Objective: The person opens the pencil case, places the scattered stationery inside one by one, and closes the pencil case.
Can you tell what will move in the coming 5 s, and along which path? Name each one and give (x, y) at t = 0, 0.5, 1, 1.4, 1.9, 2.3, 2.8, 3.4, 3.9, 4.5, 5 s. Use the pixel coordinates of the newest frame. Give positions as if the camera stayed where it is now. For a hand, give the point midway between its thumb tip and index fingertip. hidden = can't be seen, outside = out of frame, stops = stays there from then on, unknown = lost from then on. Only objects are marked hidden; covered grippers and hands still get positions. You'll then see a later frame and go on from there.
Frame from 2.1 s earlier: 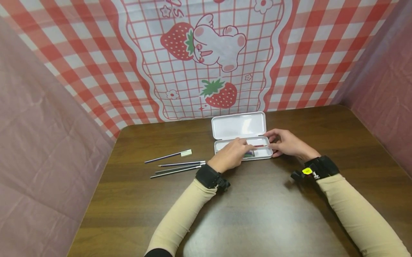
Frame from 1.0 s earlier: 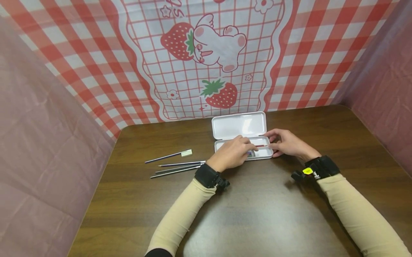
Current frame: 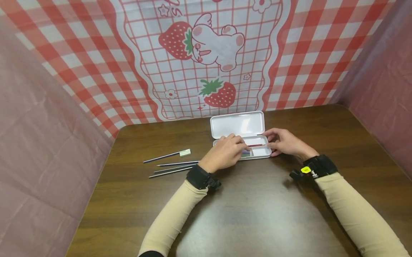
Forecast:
left hand: (249, 151) (233, 150) (218, 147) (206, 144) (194, 142) (178, 146) (173, 149) (174, 153) stops

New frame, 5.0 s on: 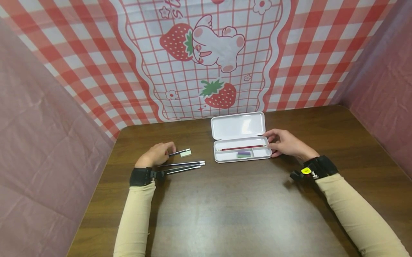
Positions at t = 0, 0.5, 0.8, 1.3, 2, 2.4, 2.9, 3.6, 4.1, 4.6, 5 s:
dark blue pencil with white end: (170, 154) (170, 149) (169, 146) (169, 140) (173, 139) (175, 135) (186, 135) (206, 138) (218, 142) (224, 142) (233, 141)
left hand: (175, 153) (175, 149) (175, 145) (175, 139) (178, 134) (181, 131) (192, 133) (209, 137) (220, 139) (226, 140) (235, 140)

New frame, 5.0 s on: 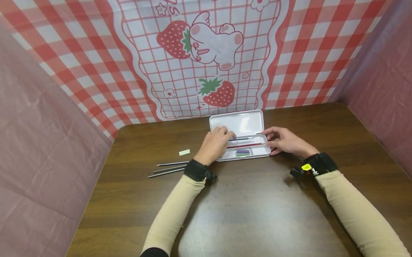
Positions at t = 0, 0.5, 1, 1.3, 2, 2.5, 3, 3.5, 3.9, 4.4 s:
dark blue pencil with white end: (231, 139) (239, 140) stops
left hand: (234, 139) (242, 141) (244, 141) (244, 141) (249, 134) (251, 131) (242, 135) (227, 137) (213, 137) (199, 138)

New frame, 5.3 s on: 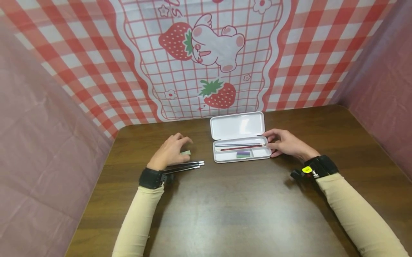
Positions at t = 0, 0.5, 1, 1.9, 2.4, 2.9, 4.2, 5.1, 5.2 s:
pale green eraser: (186, 153) (186, 153) (188, 153) (188, 151) (188, 145) (189, 139) (211, 146) (227, 152) (228, 153)
left hand: (194, 150) (195, 153) (195, 156) (194, 154) (194, 147) (195, 142) (218, 147) (234, 153) (234, 153)

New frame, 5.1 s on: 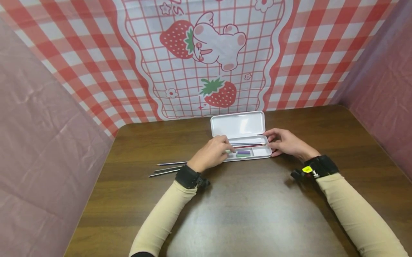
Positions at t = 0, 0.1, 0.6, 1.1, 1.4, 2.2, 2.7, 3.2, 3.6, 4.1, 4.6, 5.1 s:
left hand: (234, 152) (235, 153) (232, 154) (233, 155) (233, 156) (234, 151) (230, 149) (217, 151) (210, 153) (193, 150) (181, 158) (180, 160)

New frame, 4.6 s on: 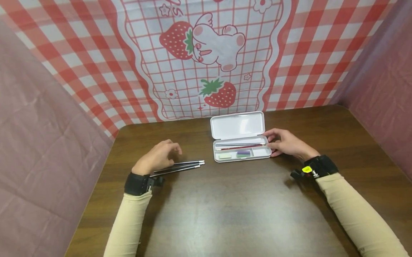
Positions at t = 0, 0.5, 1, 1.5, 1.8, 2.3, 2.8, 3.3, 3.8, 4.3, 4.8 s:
dark striped pencil with white end: (181, 163) (181, 163) (181, 162) (180, 160) (180, 160) (181, 160) (180, 156) (181, 149) (182, 146) (184, 141) (188, 138)
left hand: (181, 159) (180, 161) (180, 161) (181, 160) (181, 160) (182, 160) (181, 156) (182, 150) (182, 146) (184, 141) (189, 139)

